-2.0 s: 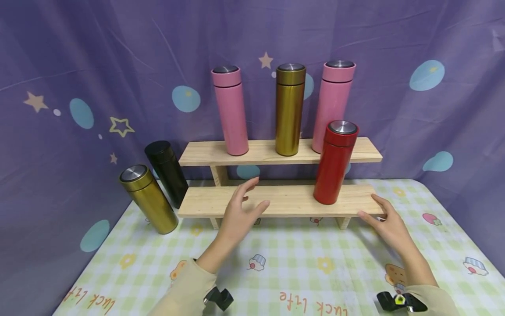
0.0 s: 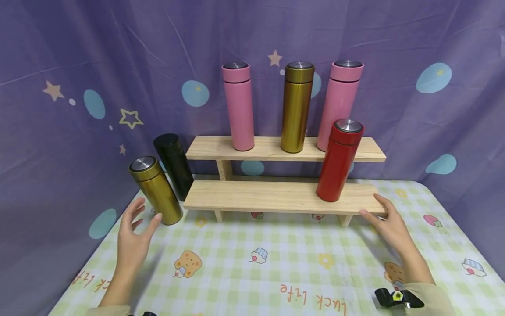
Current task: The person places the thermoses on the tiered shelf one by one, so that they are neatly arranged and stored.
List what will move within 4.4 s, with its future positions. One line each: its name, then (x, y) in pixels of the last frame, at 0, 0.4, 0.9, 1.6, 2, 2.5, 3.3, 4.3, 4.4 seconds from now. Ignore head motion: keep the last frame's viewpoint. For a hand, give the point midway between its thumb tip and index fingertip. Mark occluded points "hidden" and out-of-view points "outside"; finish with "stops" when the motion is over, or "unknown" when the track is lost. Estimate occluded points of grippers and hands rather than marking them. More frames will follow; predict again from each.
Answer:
gold thermos: (156, 190) (156, 190) (156, 190) (157, 190) (156, 190) (153, 184) (148, 175) (193, 172) (198, 171)
left hand: (145, 206) (140, 202) (143, 195) (152, 192) (153, 192) (150, 187) (149, 179) (190, 177) (195, 176)

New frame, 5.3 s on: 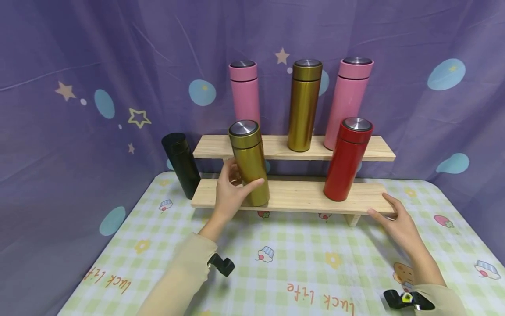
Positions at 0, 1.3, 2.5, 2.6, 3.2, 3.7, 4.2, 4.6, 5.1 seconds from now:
gold thermos: (251, 164) (302, 158) stops
left hand: (246, 169) (294, 161) (297, 162) (297, 162) (288, 165) (270, 171) (239, 176) (217, 179) (194, 177)

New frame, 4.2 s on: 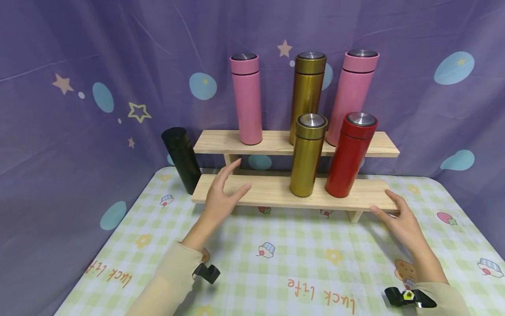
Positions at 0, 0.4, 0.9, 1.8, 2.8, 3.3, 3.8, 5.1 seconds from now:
black thermos: (183, 161) (183, 161) (183, 161) (183, 161) (182, 159) (180, 159) (174, 157) (169, 152)
left hand: (239, 172) (217, 175) (194, 173) (171, 166) (179, 159) (177, 159) (172, 157) (171, 156)

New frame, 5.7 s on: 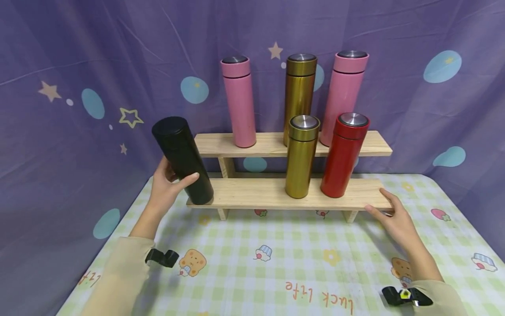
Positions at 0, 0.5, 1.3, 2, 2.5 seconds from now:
black thermos: (184, 161) (204, 160) (234, 155) (245, 155) (245, 155)
left hand: (184, 163) (202, 160) (231, 155) (240, 155) (239, 153)

